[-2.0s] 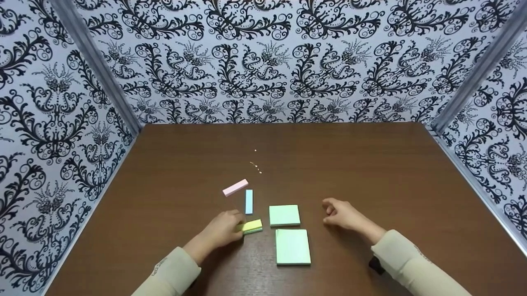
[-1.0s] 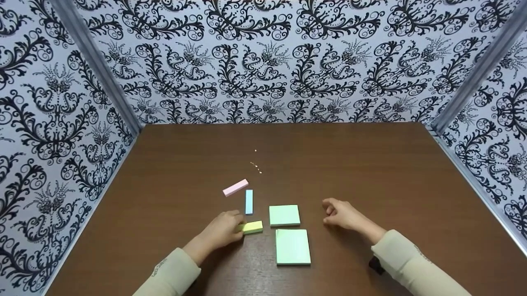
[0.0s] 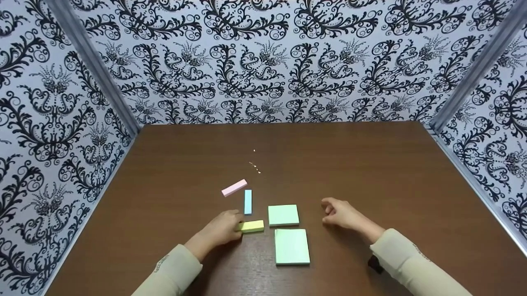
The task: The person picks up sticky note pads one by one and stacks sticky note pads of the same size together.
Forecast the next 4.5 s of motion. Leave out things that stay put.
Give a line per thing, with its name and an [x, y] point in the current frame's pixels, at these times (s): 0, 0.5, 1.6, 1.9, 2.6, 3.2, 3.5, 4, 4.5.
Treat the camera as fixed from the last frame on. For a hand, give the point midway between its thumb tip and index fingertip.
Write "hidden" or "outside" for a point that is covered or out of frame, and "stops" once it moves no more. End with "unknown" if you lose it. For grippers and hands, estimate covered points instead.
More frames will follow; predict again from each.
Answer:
narrow blue sticky note pad: [248, 201] [248, 201] [248, 201] [249, 201] [247, 206] [245, 205] [247, 205] [250, 221] [250, 223]
left hand: [243, 231] [243, 230] [239, 210] [250, 211] [240, 213] [240, 210] [242, 210] [245, 224] [246, 226]

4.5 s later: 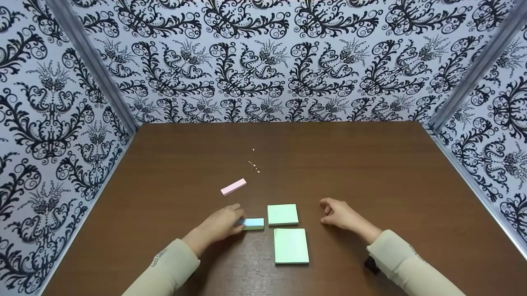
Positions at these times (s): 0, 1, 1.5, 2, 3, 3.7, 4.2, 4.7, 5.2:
narrow pink sticky note pad: [233, 187] [233, 187] [233, 187] [233, 187] [233, 187] [234, 187] [233, 188] [237, 200] [248, 218]
left hand: [245, 225] [243, 226] [243, 226] [243, 227] [235, 209] [228, 195] [226, 198] [227, 207] [238, 222]
right hand: [323, 213] [323, 213] [323, 213] [322, 214] [324, 214] [324, 213] [322, 212] [287, 214] [268, 225]

